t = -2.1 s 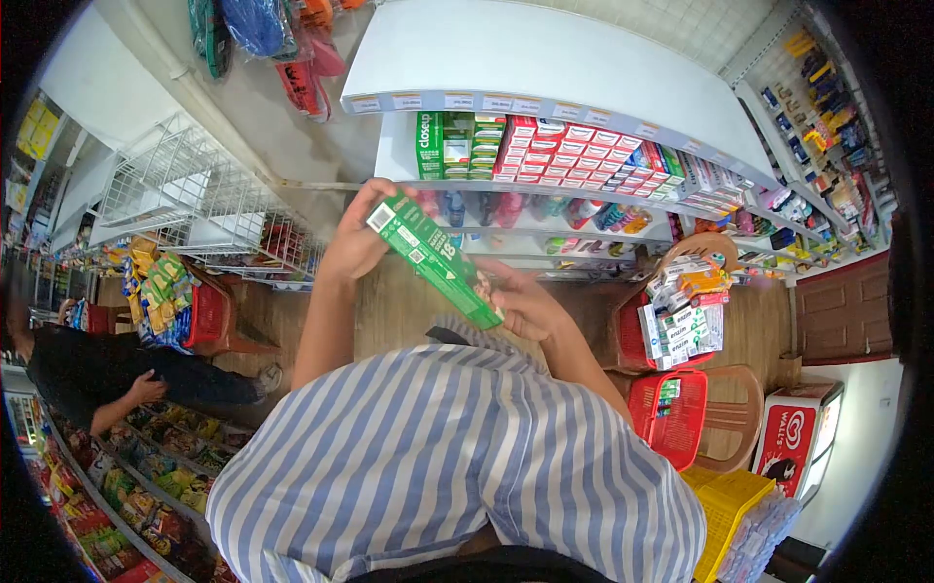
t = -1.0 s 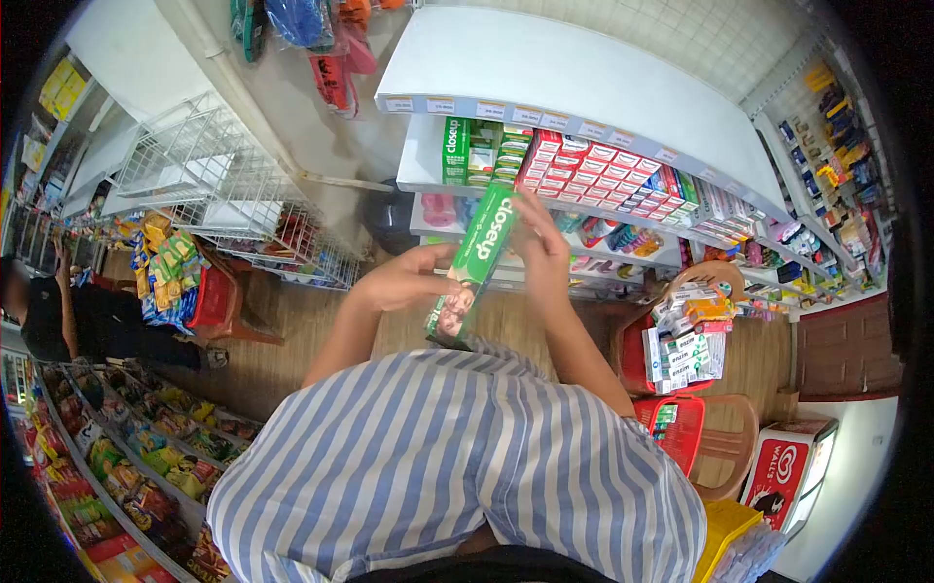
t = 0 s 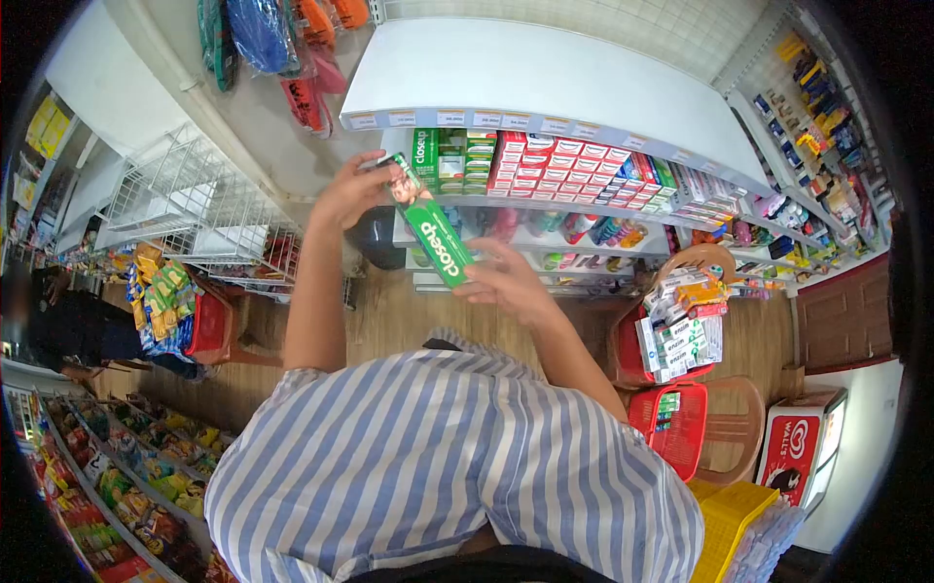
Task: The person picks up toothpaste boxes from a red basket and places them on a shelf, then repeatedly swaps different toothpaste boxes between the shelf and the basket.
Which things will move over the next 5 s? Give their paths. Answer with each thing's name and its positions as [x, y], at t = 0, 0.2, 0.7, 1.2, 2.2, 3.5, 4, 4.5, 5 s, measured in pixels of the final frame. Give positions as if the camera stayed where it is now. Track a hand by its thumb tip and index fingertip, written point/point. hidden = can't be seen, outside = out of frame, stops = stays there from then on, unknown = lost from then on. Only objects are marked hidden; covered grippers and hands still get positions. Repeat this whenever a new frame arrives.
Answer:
green Closeup toothpaste box: [428, 223] [423, 198] [423, 163] [422, 156] stops
left hand: [394, 165]/[386, 151] [403, 143]/[391, 134] [414, 144]/[409, 133] [414, 169]/[407, 150] [415, 165]/[410, 148] [430, 206]/[412, 181] [498, 326]/[496, 323] [532, 373]/[530, 368] [674, 424]/[669, 422]
right hand: [470, 265]/[468, 249] [453, 242]/[454, 222] [430, 182]/[443, 175] [428, 184]/[442, 152] [430, 167]/[438, 147] [450, 206]/[454, 186] [559, 356]/[564, 347] [631, 459]/[629, 457] [671, 436]/[669, 435]

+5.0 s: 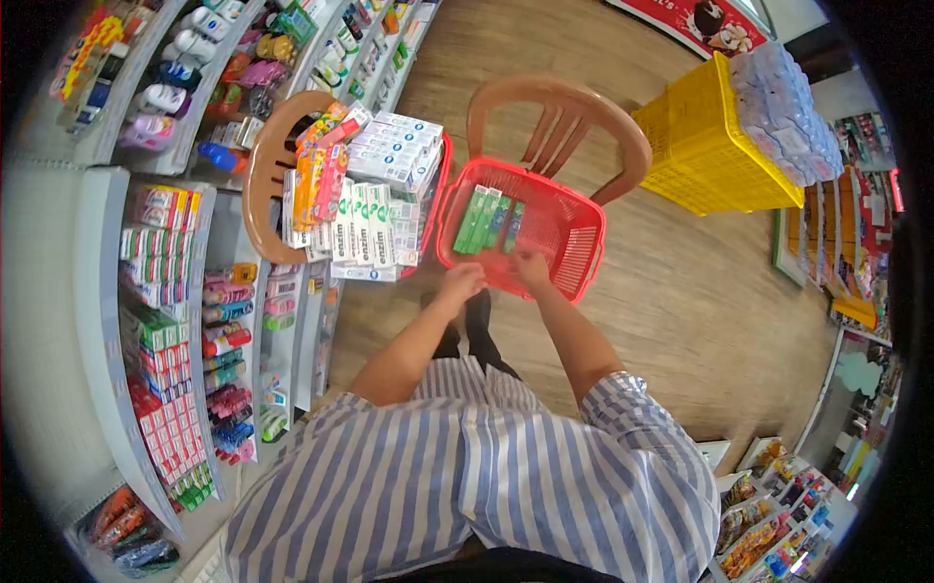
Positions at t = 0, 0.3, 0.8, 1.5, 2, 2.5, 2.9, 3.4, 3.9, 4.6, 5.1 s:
green Closeup toothpaste box: [485, 220] [485, 220] [485, 221] [504, 228] [499, 242] [358, 309] [282, 433] [242, 506] [230, 536] [214, 533] [217, 533]
left hand: [480, 267]/[480, 262] [479, 235]/[485, 245] [473, 245]/[480, 245] [491, 243]/[492, 241] [479, 266]/[471, 253] [311, 326]/[297, 306] [238, 437]/[225, 423] [248, 535]/[234, 522] [268, 554]/[252, 539] [242, 551]/[232, 536] [248, 554]/[232, 538]
right hand: [510, 253]/[511, 247] [493, 213]/[504, 205] [484, 205]/[506, 192] [506, 214]/[532, 200] [524, 219]/[535, 207] [413, 300]/[400, 275] [326, 441]/[305, 422] [226, 479]/[213, 464] [204, 530]/[189, 512] [216, 536]/[197, 516] [206, 530]/[189, 510]

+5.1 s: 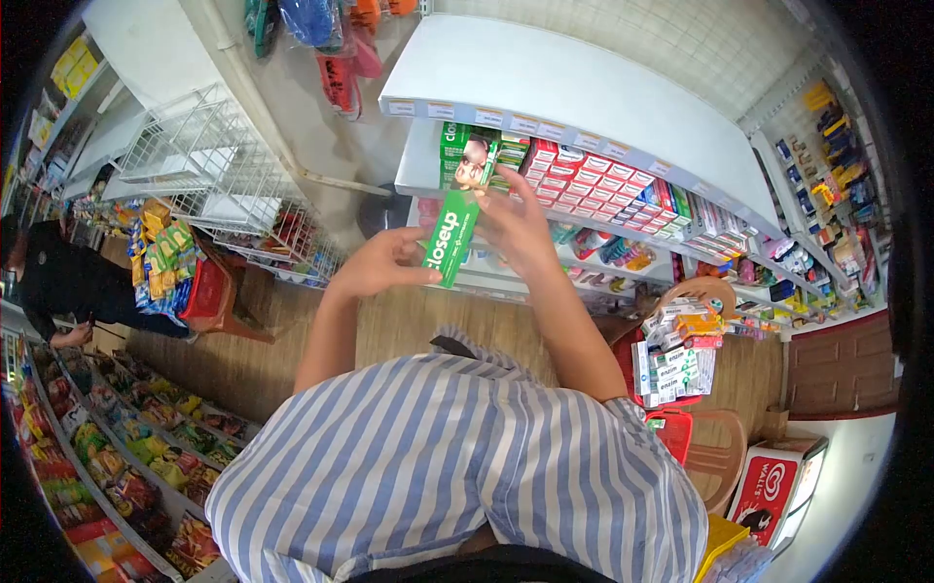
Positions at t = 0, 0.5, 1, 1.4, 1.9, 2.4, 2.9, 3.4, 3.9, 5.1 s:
green Closeup toothpaste box: [460, 211] [455, 203] [453, 178] [450, 167] [452, 151] [453, 142] [454, 139] stops
left hand: [437, 276]/[447, 239] [442, 264]/[448, 233] [449, 221]/[450, 203] [447, 206]/[430, 158] [448, 179]/[439, 143] [450, 156]/[439, 130] [447, 147]/[438, 133] [445, 145]/[437, 134] [444, 144]/[438, 134] [444, 187]/[436, 166]
right hand: [484, 198]/[497, 167] [477, 188]/[486, 162] [472, 164]/[476, 147] [467, 182]/[474, 146] [459, 185]/[473, 134] [460, 160]/[474, 130] [461, 152]/[470, 135] [463, 149]/[469, 136] [465, 147]/[469, 134] [470, 204]/[473, 179]

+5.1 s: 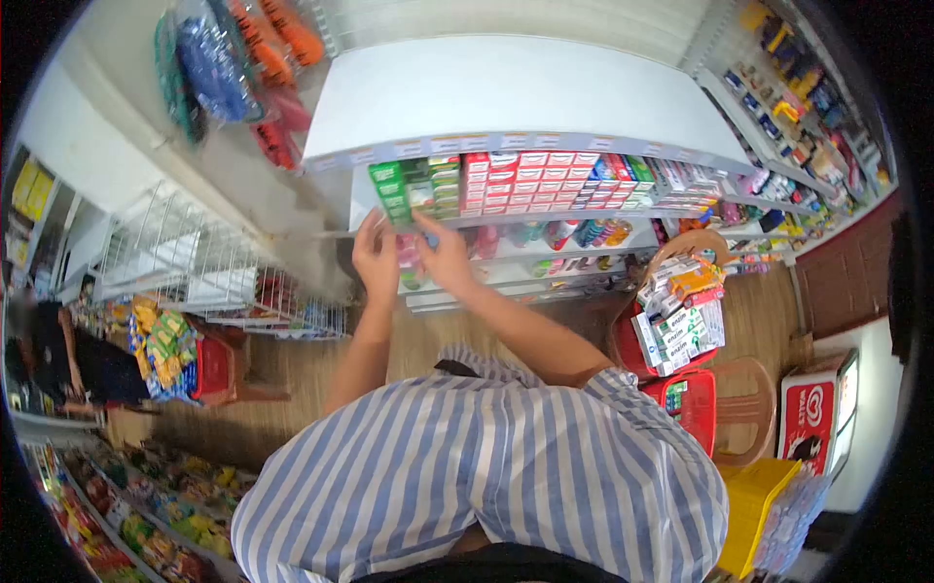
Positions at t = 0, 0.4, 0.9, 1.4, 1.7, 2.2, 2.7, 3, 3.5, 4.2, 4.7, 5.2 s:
green Closeup toothpaste box: [676, 388] [676, 388] [676, 388] [676, 388] [676, 389] [674, 405] [684, 409] [701, 407] [707, 357] [503, 316] [459, 282] [432, 291]
left hand: [390, 226]/[377, 207] [498, 320]/[497, 314] [554, 374]/[548, 376] [681, 415]/[676, 403] [665, 405]/[665, 382] [664, 405]/[670, 399] [675, 406]/[671, 397] [707, 381]/[701, 368] [680, 350]/[675, 330] [455, 292]/[448, 272] [441, 248]/[413, 214] [422, 271]/[387, 226]
right hand: [417, 236]/[414, 211] [522, 340]/[521, 328] [656, 445]/[649, 442] [676, 423]/[672, 422] [670, 402]/[663, 403] [660, 403]/[658, 403] [689, 419]/[683, 415] [702, 427]/[698, 412] [729, 360]/[729, 341] [556, 330]/[544, 310] [487, 324]/[482, 286] [469, 333]/[459, 301]

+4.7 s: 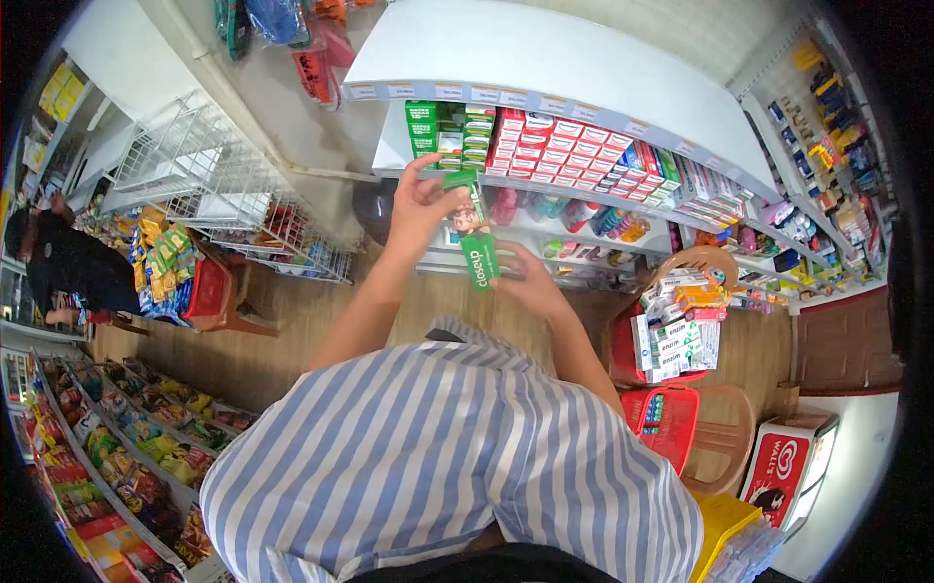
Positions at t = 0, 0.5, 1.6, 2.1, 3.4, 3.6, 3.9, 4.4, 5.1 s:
green Closeup toothpaste box: [473, 230] [445, 233] [450, 215] [449, 206] [393, 207] [389, 196] [387, 175] [398, 144] [403, 137]
left hand: [463, 190]/[441, 154] [439, 211]/[412, 163] [450, 219]/[432, 164] [450, 202]/[432, 158] [390, 201]/[379, 178] [385, 206]/[381, 188] [380, 194]/[382, 182] [387, 157]/[389, 153] [394, 149]/[392, 143]
right hand: [492, 280]/[494, 242] [473, 283]/[469, 250] [460, 280]/[471, 217] [459, 263]/[470, 203] [408, 254]/[413, 210] [396, 227]/[406, 198] [392, 195]/[401, 181] [403, 183]/[409, 161] [387, 185]/[407, 159]

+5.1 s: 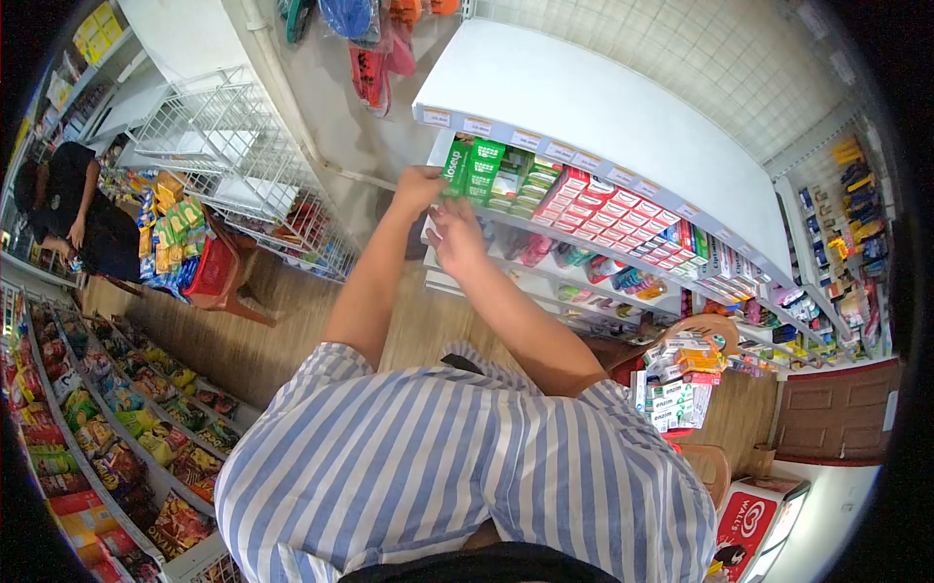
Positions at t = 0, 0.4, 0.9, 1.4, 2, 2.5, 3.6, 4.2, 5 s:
small green Closeup toothpaste box: hidden hidden hidden hidden [623, 476] [623, 476] [621, 487] [662, 472] [603, 383]
left hand: [445, 176]/[442, 169] [450, 178]/[450, 166] [444, 183]/[446, 168] [454, 183]/[450, 170] [551, 412]/[556, 397] [623, 483]/[618, 482] [627, 478]/[626, 479] [655, 474]/[651, 471] [577, 417]/[577, 407]
right hand: [436, 217]/[457, 191] [442, 233]/[455, 206] [452, 244]/[461, 219] [487, 269]/[494, 247] [589, 440]/[589, 435] [625, 499]/[626, 495] [619, 488]/[620, 491] [675, 474]/[675, 469] [639, 352]/[636, 344]

